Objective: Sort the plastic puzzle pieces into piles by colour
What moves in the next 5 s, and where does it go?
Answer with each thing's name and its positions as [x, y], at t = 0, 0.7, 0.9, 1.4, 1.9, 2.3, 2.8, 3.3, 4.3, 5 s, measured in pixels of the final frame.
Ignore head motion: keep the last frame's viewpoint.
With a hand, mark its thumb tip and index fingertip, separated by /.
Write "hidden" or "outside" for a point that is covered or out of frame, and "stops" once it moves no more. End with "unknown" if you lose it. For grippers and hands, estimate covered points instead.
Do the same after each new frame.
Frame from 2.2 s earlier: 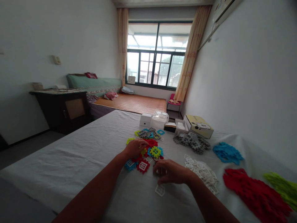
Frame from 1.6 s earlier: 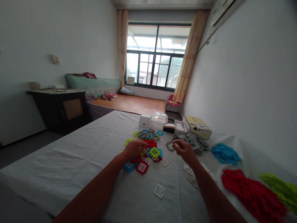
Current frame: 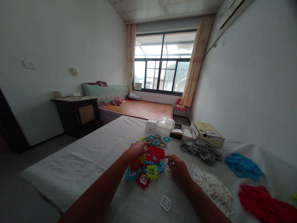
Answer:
grey puzzle piece: hidden [154, 142] [152, 149] [155, 152] [189, 147] [196, 148] hidden hidden hidden hidden
left hand: [147, 151]/[148, 146] [153, 149]/[156, 142] [149, 155]/[156, 151] [151, 150]/[155, 147] [154, 151]/[158, 150] [150, 149]/[155, 148] [154, 159]/[156, 150] [160, 163]/[165, 150] [154, 153]/[158, 148] [156, 154]/[155, 154]
right hand: [170, 161]/[164, 158] [173, 162]/[166, 158] [171, 162]/[165, 159] [167, 158]/[165, 155] [191, 146]/[192, 144] [202, 147]/[206, 146] [176, 153]/[174, 148] [169, 153]/[168, 152] unknown

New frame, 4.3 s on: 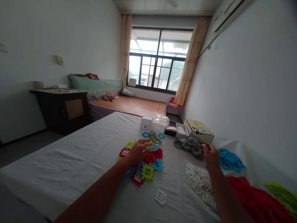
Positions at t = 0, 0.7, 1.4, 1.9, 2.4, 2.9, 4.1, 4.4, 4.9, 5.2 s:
grey puzzle piece: [155, 147] [154, 147] [189, 145] hidden hidden hidden hidden hidden hidden hidden
left hand: [149, 150]/[153, 145] [151, 151]/[150, 151] [152, 152]/[155, 149] [143, 142]/[145, 140] [157, 144]/[154, 134] [151, 145]/[153, 136] [138, 141]/[142, 138] [139, 143]/[142, 141] [149, 148]/[148, 150] [150, 151]/[151, 150]

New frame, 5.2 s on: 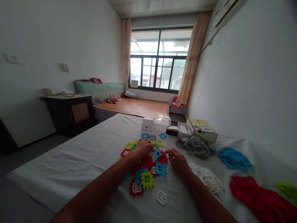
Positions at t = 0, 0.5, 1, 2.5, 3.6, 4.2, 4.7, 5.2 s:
grey puzzle piece: [153, 137] [153, 137] [153, 137] [154, 137] [181, 145] hidden hidden hidden
blue puzzle piece: [158, 154] [158, 154] [158, 154] [158, 154] [158, 154] [166, 162] [163, 152] [158, 155]
green lattice puzzle piece: [147, 180] [147, 180] [147, 180] [147, 180] [146, 176] [144, 170] [142, 166] [142, 166]
left hand: [151, 151]/[153, 151] [152, 150]/[153, 150] [160, 153]/[161, 151] [153, 140]/[154, 140] [162, 209]/[171, 202] [130, 143]/[132, 141] [133, 144]/[136, 143] [131, 142]/[134, 142]
right hand: [170, 156]/[164, 154] [169, 153]/[166, 151] [169, 150]/[167, 147] [180, 148]/[176, 143] [184, 149]/[182, 141] [164, 166]/[164, 154] [166, 153]/[163, 150] [162, 159]/[159, 154]

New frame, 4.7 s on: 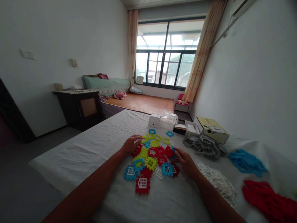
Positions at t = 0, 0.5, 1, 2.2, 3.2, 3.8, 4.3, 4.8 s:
blue puzzle piece: [173, 151] [168, 150] [171, 145] [243, 153] hidden hidden hidden hidden
blue lattice puzzle piece: [168, 169] [168, 169] [168, 169] [168, 169] [161, 152] [158, 154] [188, 148] hidden
right hand: [174, 152]/[171, 148] [171, 157]/[167, 152] [172, 152]/[170, 149] [247, 148]/[250, 149] [166, 155]/[168, 144] [160, 161]/[158, 153] [193, 147]/[189, 147] unknown

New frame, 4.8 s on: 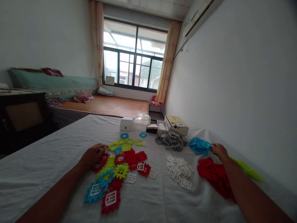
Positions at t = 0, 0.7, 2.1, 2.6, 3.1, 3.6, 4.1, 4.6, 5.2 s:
blue arch frame piece: [124, 136] [124, 136] [124, 136] [124, 136] [127, 134] [198, 139] hidden hidden hidden
blue triangular puzzle piece: [118, 150] [118, 150] [118, 150] [118, 150] [118, 150] [118, 150] [118, 150] [116, 154] [136, 145]

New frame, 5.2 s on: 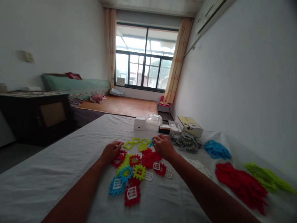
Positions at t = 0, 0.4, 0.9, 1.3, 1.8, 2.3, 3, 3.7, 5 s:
blue triangular puzzle piece: [151, 143] [220, 146] hidden hidden hidden hidden hidden hidden hidden
blue round-hole puzzle piece: [126, 173] [126, 173] [126, 173] [127, 174] [140, 153] [220, 145] hidden hidden hidden
blue piece with white window: [117, 185] [117, 185] [117, 185] [117, 185] [117, 185] [117, 185] [117, 185] [160, 151] hidden
right hand: [156, 146]/[154, 144] [220, 145]/[222, 145] [174, 148]/[172, 148] [129, 180]/[126, 176] [145, 162]/[142, 159] [223, 143]/[223, 142] [116, 201]/[117, 177] [163, 155]/[155, 143] [172, 170]/[171, 166]

